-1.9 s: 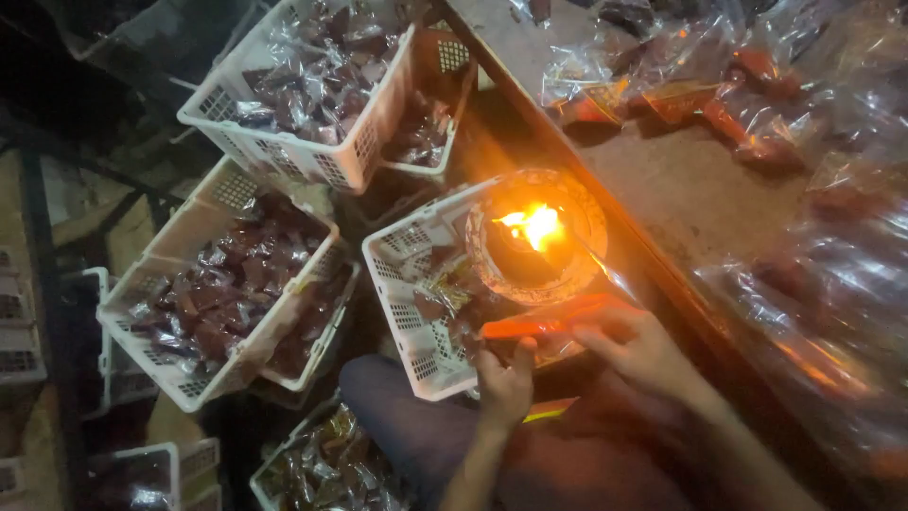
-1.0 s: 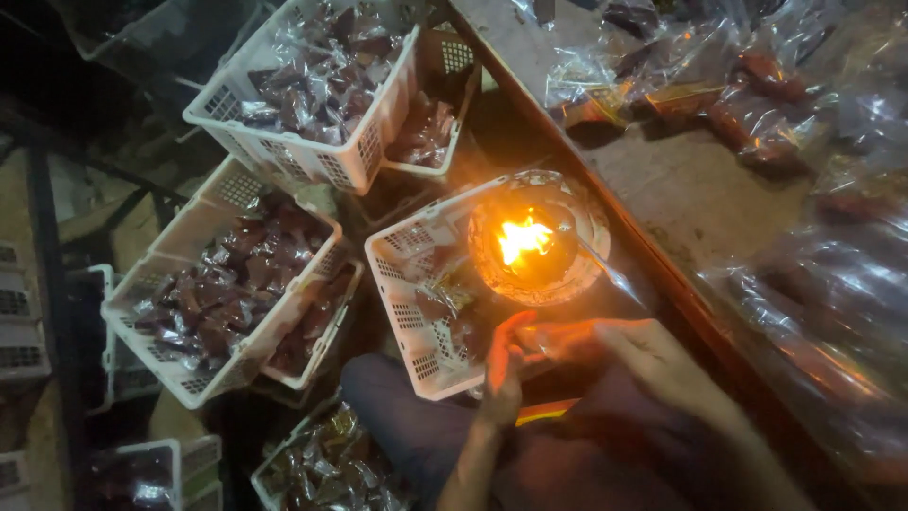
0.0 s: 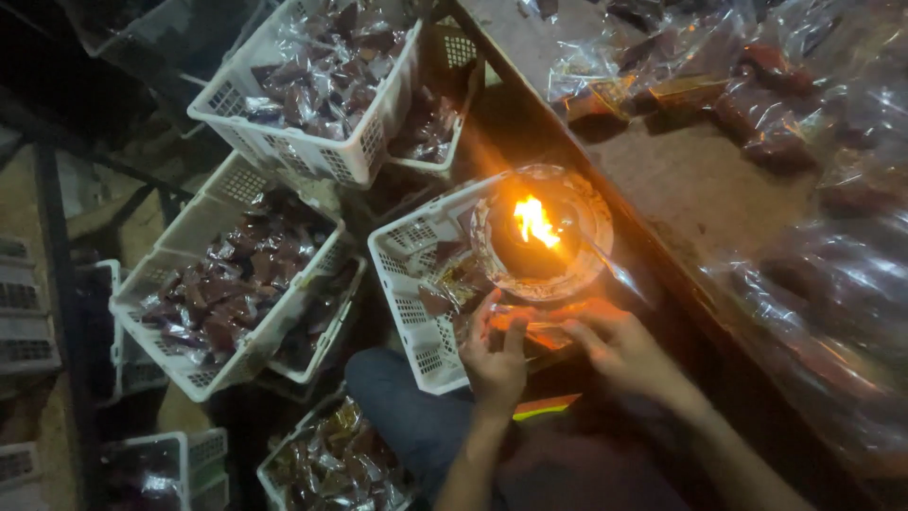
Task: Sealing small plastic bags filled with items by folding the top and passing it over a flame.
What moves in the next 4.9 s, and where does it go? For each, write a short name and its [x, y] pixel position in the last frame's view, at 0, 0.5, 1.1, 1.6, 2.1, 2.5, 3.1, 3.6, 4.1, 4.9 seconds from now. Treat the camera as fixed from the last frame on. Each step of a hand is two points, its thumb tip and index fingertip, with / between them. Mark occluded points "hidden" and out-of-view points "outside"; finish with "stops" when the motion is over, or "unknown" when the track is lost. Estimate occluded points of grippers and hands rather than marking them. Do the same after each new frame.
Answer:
small clear bag of brown pieces with yellow label: [543, 331] [528, 326] [525, 314] [481, 310] hidden hidden hidden hidden hidden hidden
small clear bag of brown pieces with yellow label: hidden hidden hidden [879, 222] [685, 268] [550, 348] [551, 348] [547, 341] [544, 336] [522, 335]
left hand: [528, 319]/[499, 299] [487, 301]/[494, 308] [516, 310]/[507, 300] [471, 331]/[458, 323] [576, 366]/[555, 322] [550, 359]/[560, 367] [547, 350]/[555, 369] [519, 342]/[539, 330] [517, 322]/[538, 326] [496, 303]/[498, 309]
right hand: [559, 319]/[553, 328] [539, 325]/[525, 321] [547, 307]/[558, 323] [851, 220]/[907, 205] [719, 258]/[740, 270] [617, 297]/[628, 305] [564, 357]/[530, 335] [586, 329]/[564, 315] [561, 316]/[561, 321] [547, 333]/[566, 355]

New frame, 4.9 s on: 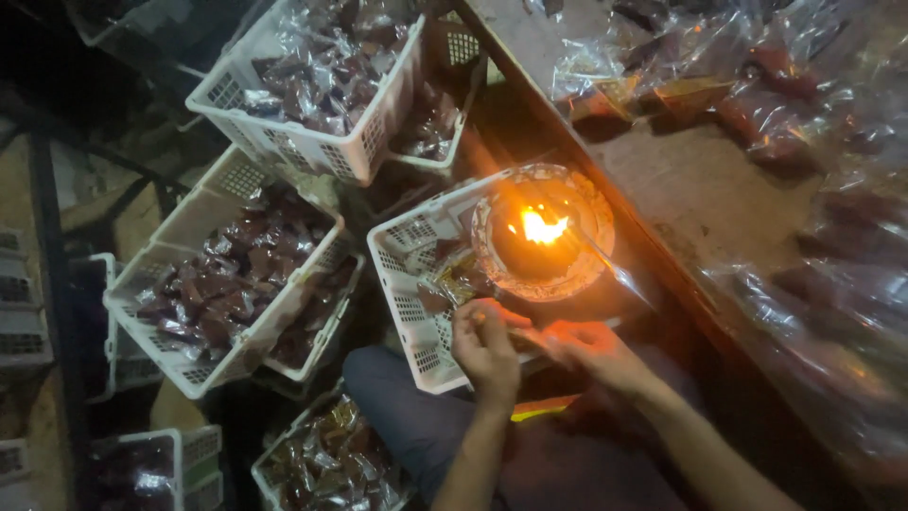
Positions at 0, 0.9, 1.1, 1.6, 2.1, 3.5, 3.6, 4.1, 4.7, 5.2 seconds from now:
small clear bag of brown pieces with yellow label: hidden hidden hidden [773, 259] [582, 327] [591, 371] [577, 345] [528, 332] [537, 330] [526, 338]
left hand: [497, 303]/[499, 309] [516, 311]/[510, 295] [504, 318]/[503, 314] [506, 333]/[506, 325] [560, 352]/[574, 311] [450, 332]/[494, 313] [443, 330]/[482, 316] [511, 332]/[516, 320] [505, 314]/[516, 322] [479, 307]/[487, 304]
right hand: [547, 334]/[566, 356] [546, 307]/[559, 338] [612, 289]/[601, 304] [802, 236]/[797, 242] [619, 297]/[604, 301] [622, 325]/[615, 373] [595, 317]/[587, 350] [558, 351]/[546, 337] [567, 312]/[584, 307] [551, 340]/[567, 362]

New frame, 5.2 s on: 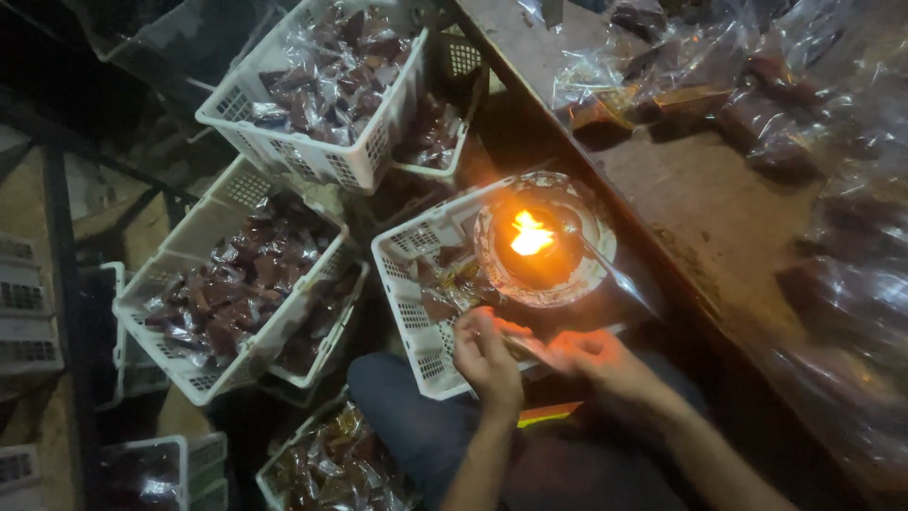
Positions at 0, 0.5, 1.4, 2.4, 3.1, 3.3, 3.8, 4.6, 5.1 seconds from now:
small clear bag of brown pieces with yellow label: [528, 345] [540, 310] [475, 312] hidden hidden hidden hidden hidden hidden
small clear bag of brown pieces with yellow label: hidden hidden hidden hidden [586, 334] [561, 334] [544, 342] [546, 334] [534, 337]
left hand: [481, 314]/[489, 311] [524, 312]/[539, 311] [470, 335]/[466, 335] [513, 349]/[515, 344] [564, 344]/[573, 328] [540, 341]/[546, 331] [510, 329]/[530, 315] [510, 320]/[498, 306] [497, 318]/[459, 303]
right hand: [552, 347]/[569, 368] [550, 277]/[551, 295] [779, 262]/[821, 246] [760, 299]/[793, 255] [614, 330]/[662, 282] [600, 339]/[632, 289] [577, 361]/[563, 329] [568, 318]/[599, 286] [552, 332]/[559, 349]

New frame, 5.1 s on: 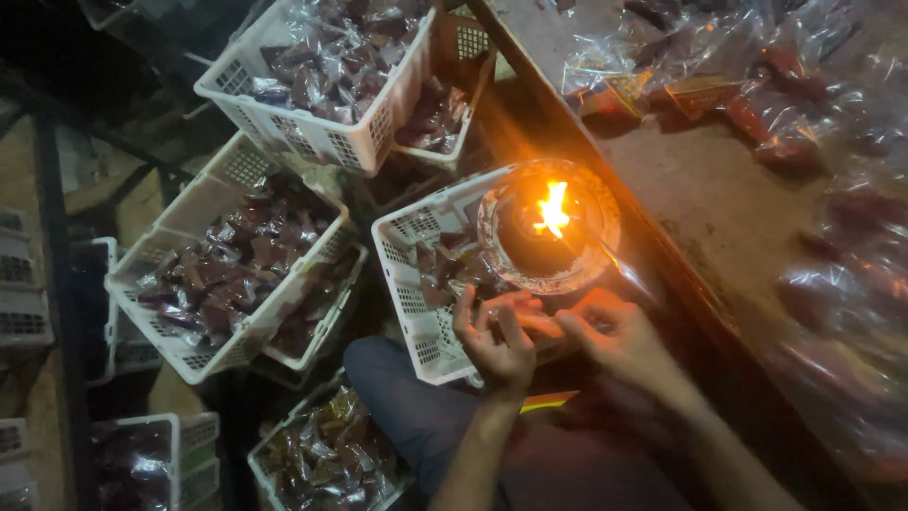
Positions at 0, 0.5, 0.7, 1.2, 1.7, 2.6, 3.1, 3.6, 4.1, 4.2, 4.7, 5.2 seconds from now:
small clear bag of brown pieces with yellow label: [539, 322] [535, 308] [527, 303] [540, 312] [524, 313] [541, 298] [550, 313] hidden hidden hidden hidden hidden
small clear bag of brown pieces with yellow label: hidden hidden hidden hidden hidden hidden hidden hidden [876, 177] [862, 172] [668, 273] [536, 322]
left hand: [503, 303]/[465, 286] [496, 276]/[496, 279] [504, 280]/[501, 283] [525, 308]/[523, 300] [508, 300]/[499, 291] [521, 294]/[526, 296] [536, 299]/[524, 290] [477, 319]/[465, 315] [535, 330]/[534, 326] [535, 330]/[535, 326] [573, 343]/[578, 316] [525, 330]/[515, 328]
right hand: [558, 318]/[564, 335] [535, 316]/[538, 325] [547, 287]/[545, 287] [557, 320]/[582, 265] [550, 310]/[547, 299] [554, 274]/[551, 286] [554, 289]/[553, 321] [891, 198]/outside [833, 181]/[904, 181] [816, 175]/outside [640, 278]/[681, 253] [640, 289]/[654, 285]

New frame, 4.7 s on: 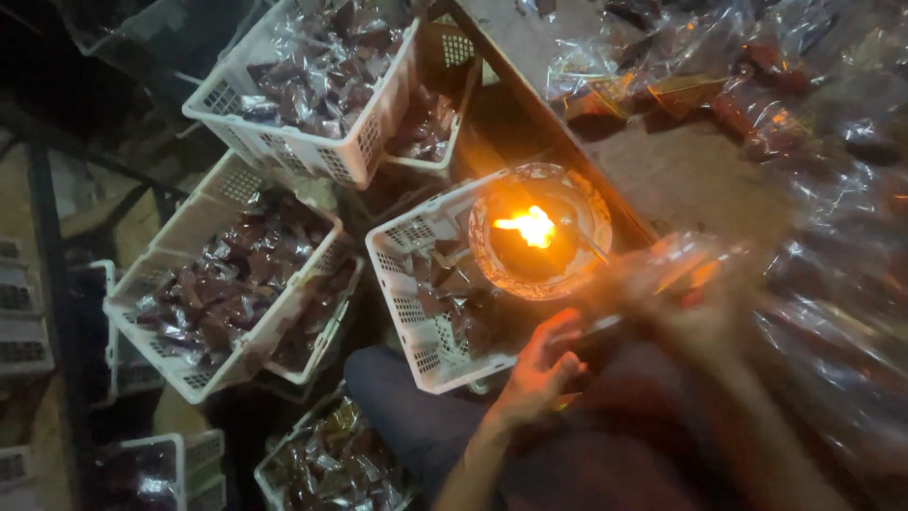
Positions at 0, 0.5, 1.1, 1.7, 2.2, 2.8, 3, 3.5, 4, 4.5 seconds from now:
small clear bag of brown pieces with yellow label: [660, 281] [531, 333] [618, 395] [523, 334] [541, 336] [521, 333] [522, 326] [541, 301] [516, 329] hidden
left hand: [568, 355]/[573, 325] [520, 342]/[511, 340] [518, 347]/[517, 326] [502, 336]/[500, 319] [497, 328]/[515, 316] [462, 304]/[478, 316] [487, 299]/[503, 308] [523, 311]/[529, 308] [504, 325]/[497, 316] [488, 355]/[474, 343]
right hand: [632, 287]/[672, 260] [632, 299]/[644, 295] [614, 355]/[579, 365] [559, 352]/[568, 363] [575, 318]/[586, 312] [547, 342]/[557, 355] [534, 325]/[534, 332] [548, 256]/[546, 271] [580, 260]/[581, 269] [673, 105]/[699, 90]

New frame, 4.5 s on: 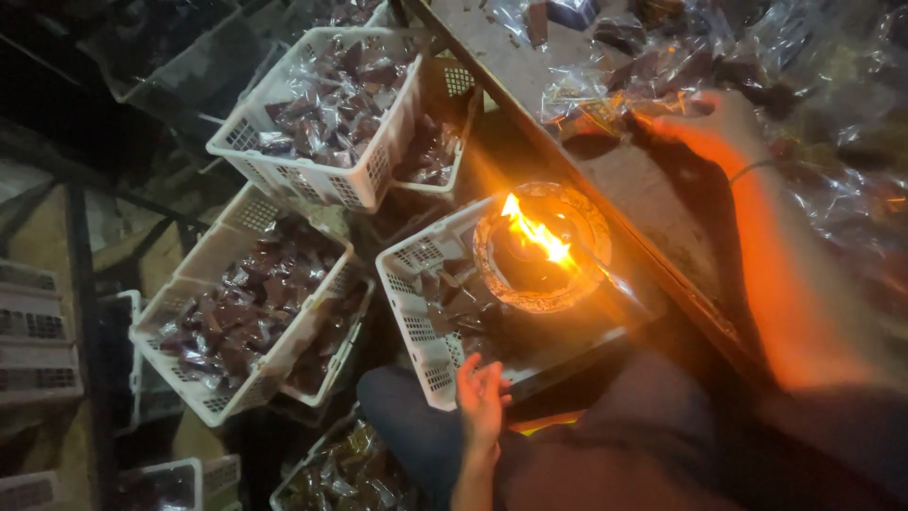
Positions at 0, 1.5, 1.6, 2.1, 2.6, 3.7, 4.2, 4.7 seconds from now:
small clear bag of brown pieces with yellow label: [664, 111] [526, 335] [524, 338] [519, 340] [545, 304] hidden hidden hidden
small clear bag of brown pieces with yellow label: hidden hidden hidden hidden hidden [807, 254] [542, 338] [527, 340]
left hand: [496, 367]/[482, 357] [501, 322]/[502, 323] [505, 322]/[504, 327] [459, 309]/[473, 323] [521, 321]/[537, 329] [489, 350]/[490, 345] [535, 341]/[542, 333] [504, 331]/[515, 343]
right hand: [658, 123]/[682, 109] [543, 333]/[541, 334] [545, 332]/[549, 351] [538, 346]/[535, 347] [543, 271]/[547, 280] [780, 245]/[803, 247] [593, 313]/[627, 264] [556, 340]/[546, 326]

